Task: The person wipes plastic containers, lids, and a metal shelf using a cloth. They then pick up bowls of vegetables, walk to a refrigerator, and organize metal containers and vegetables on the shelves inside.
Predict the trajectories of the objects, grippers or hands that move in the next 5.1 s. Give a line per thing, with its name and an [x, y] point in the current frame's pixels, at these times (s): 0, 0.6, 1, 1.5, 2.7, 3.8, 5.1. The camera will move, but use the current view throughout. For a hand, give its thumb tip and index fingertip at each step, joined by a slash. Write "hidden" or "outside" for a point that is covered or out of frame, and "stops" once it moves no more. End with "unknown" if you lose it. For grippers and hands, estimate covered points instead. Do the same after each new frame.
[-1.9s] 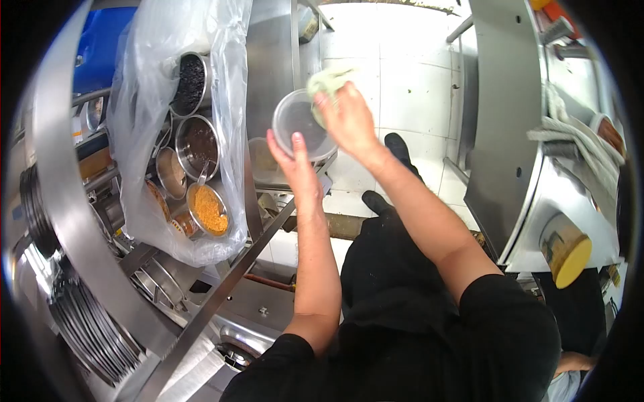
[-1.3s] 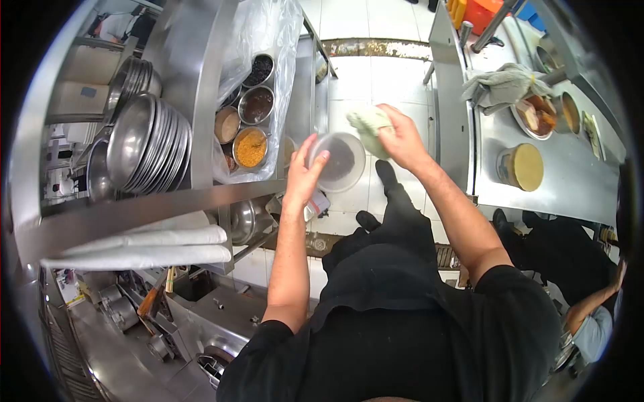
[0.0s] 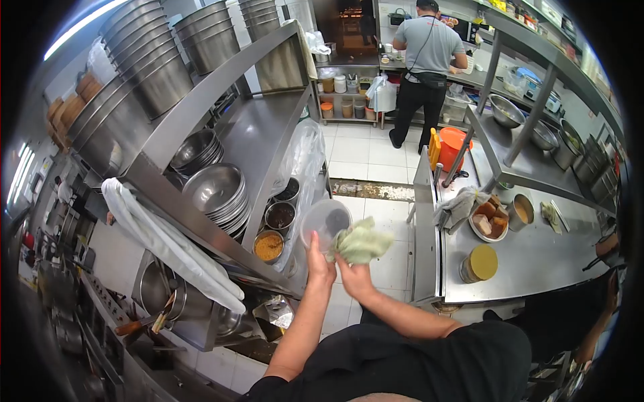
light green cloth: [361, 242] [347, 216] [347, 232] [350, 228] [327, 224] [344, 220] [351, 194]
clear tub with dark contents: [326, 226] [338, 228] [322, 226] [309, 210] stops
clear tub with beige contents: [287, 263] [287, 263] [287, 263] [287, 263] [321, 242] [314, 227] [345, 211]
left hand: [318, 232]/[322, 226] [325, 231]/[338, 227] [307, 230]/[312, 231] [293, 223]/[288, 227] [321, 240]/[315, 244] [299, 223]/[285, 212] [325, 217]/[341, 216]
right hand: [337, 255]/[344, 236] [353, 215]/[343, 216] [348, 229]/[344, 230] [349, 222]/[348, 228] [331, 243]/[330, 234] [341, 221]/[342, 212] [353, 195]/[351, 183]

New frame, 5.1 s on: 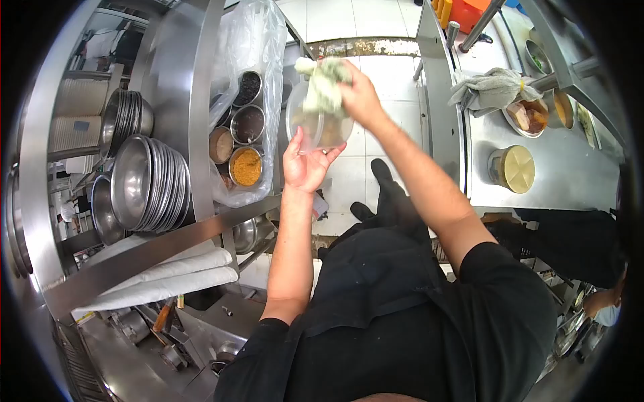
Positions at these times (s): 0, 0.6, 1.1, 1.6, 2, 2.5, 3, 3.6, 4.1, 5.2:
light green cloth: [324, 83] [346, 129] [353, 119] [356, 128] [357, 133] [306, 105] [318, 142] [386, 159] [513, 189] [524, 192]
clear tub with beige contents: [319, 117] [322, 110] [285, 80] [285, 88] stops
translucent container with orange lid: hidden hidden [268, 152] [264, 160] [272, 147] [286, 127] [304, 132] [373, 206] [488, 192] [520, 185]
left hand: [294, 126]/[318, 116] [300, 125]/[312, 123] [265, 94]/[263, 102] [252, 169]/[260, 174] [247, 168]/[250, 170] [283, 144]/[281, 148] [302, 150]/[296, 153] [348, 200]/[345, 198] [465, 197]/[459, 191] [502, 176]/[491, 132]
right hand: [328, 85]/[322, 66] [350, 124]/[343, 121] [355, 117]/[351, 114] [358, 125]/[353, 125] [356, 126]/[354, 127] [305, 104]/[307, 99] [332, 143]/[324, 137] [385, 157]/[393, 142] [508, 190]/[515, 181] [522, 195]/[522, 186]

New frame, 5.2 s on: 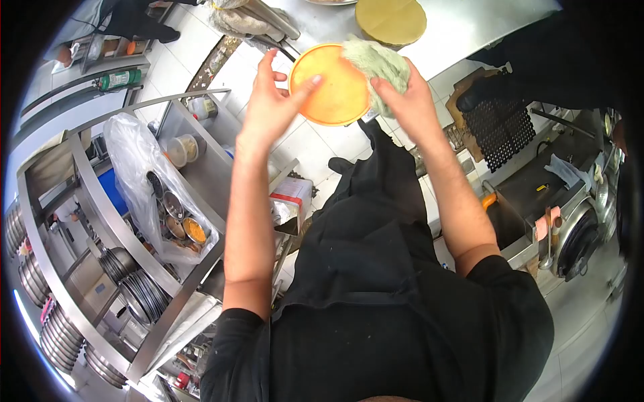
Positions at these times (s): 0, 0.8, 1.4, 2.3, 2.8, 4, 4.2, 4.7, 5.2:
light green cloth: [380, 70] [382, 101] [373, 97] [390, 113] [378, 130] [293, 166] [296, 157] [202, 152] [196, 174]
translucent container with orange lid: [330, 85] [339, 74] [346, 77] [346, 106] [343, 102] [214, 178] [215, 179] [240, 183] [284, 211]
left hand: [323, 89]/[279, 59] [330, 108]/[337, 114] [371, 104]/[337, 38] [327, 122]/[336, 138] [316, 123]/[312, 97] [215, 193]/[214, 191] [212, 192]/[214, 190] [236, 195]/[234, 196] [280, 223]/[278, 221]
right hand: [374, 79]/[378, 64] [375, 100]/[386, 89] [373, 100]/[377, 83] [385, 125]/[390, 109] [367, 142]/[383, 127] [285, 158]/[291, 164] [288, 148]/[294, 155] [206, 158]/[206, 149] [198, 186]/[191, 182]

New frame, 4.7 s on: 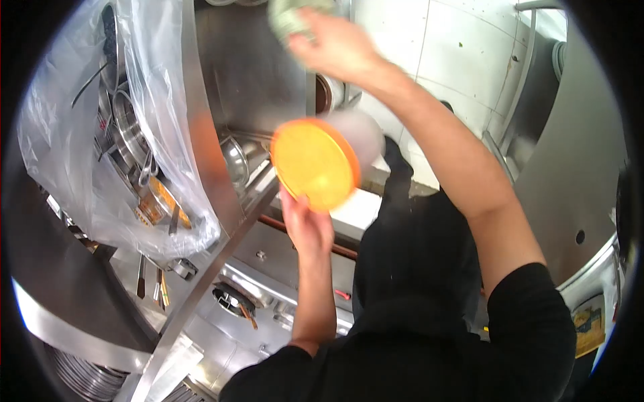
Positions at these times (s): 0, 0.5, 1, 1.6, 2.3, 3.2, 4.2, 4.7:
light green cloth: [293, 18] [228, 22] [229, 116] [225, 54] [264, 98] [288, 123] hidden hidden
translucent container with orange lid: [322, 161] [338, 225] [327, 225] [337, 222] [337, 226] [333, 232] [335, 226] [338, 225]
left hand: [305, 194]/[287, 164] [322, 241]/[314, 221] [315, 238]/[307, 217] [321, 238]/[312, 214] [320, 244]/[311, 221] [316, 250]/[308, 230] [319, 242]/[311, 222] [322, 243]/[313, 221]
right hand: [292, 40]/[304, 17] [216, 45]/[209, 30] [233, 138]/[228, 130] [232, 73]/[227, 63] [259, 113]/[257, 104] [282, 146]/[278, 134] [277, 123]/[272, 117] [281, 104]/[276, 96]

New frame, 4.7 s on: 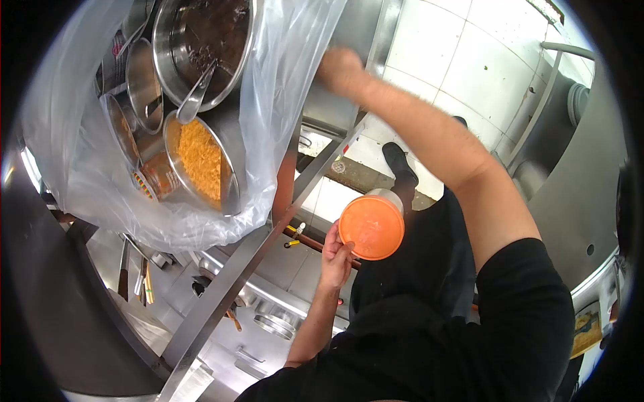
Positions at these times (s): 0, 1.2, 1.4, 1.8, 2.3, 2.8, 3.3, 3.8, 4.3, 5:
light green cloth: hidden [313, 135] [301, 127] [277, 113] [283, 20] hidden hidden hidden outside outside
translucent container with orange lid: [371, 226] [294, 210] [293, 198] [281, 156] [258, 91] [266, 92] [272, 93] [263, 101] [271, 91] hidden
white container with orange lid: outside outside outside outside outside outside outside [280, 30] [274, 37] [274, 37]
left hand: [352, 244]/[342, 219] [266, 241]/[264, 233] [260, 238]/[259, 227] [235, 210]/[238, 196] [228, 120]/[234, 110] [232, 126]/[237, 118] [230, 128]/[236, 121] [227, 130]/[233, 124] [260, 160]/[268, 154] [295, 72]/[285, 69]
right hand: [328, 86]/[321, 76] [329, 136]/[324, 131] [274, 119]/[273, 116] [291, 120]/[289, 117] [279, 31]/[290, 16] outside outside [257, 66]/[245, 50] outside outside

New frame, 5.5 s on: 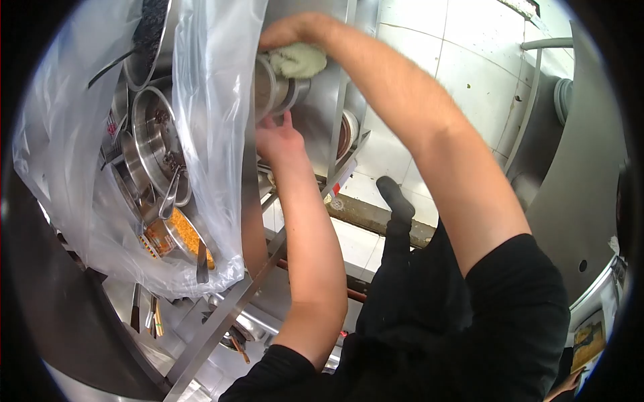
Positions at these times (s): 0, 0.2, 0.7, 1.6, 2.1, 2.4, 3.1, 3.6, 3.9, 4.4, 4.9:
light green cloth: [298, 61] [299, 114] [287, 156] [430, 292] [325, 272] [317, 286] [382, 166] [371, 109] [371, 110] [365, 114] [373, 109]
clear tub with dark contents: [293, 90] [290, 143] [287, 170] [292, 151] [292, 151] [292, 151] [292, 151] hidden hidden hidden hidden
clear tub with beige contents: [268, 87] [266, 139] [257, 175] [271, 171] stops
labelled tub with yellow lid: [589, 340] [589, 340] [589, 340] [589, 340] [577, 347] [418, 244] [267, 116] stops
translucent container with blue lid: [344, 73] [344, 73] [344, 73] [344, 73] [344, 73] [344, 73] [344, 73] [328, 69] [318, 68] [307, 74] [325, 64]
left hand: [238, 118]/[244, 116] [259, 157]/[260, 156] [282, 178]/[274, 179] [435, 301]/[438, 277] [331, 279]/[327, 268] [323, 294]/[317, 283] [390, 179]/[376, 155] [369, 124]/[362, 107] stops
right hand: [234, 56]/[245, 51] [245, 107]/[254, 101] [250, 122]/[264, 118] unknown

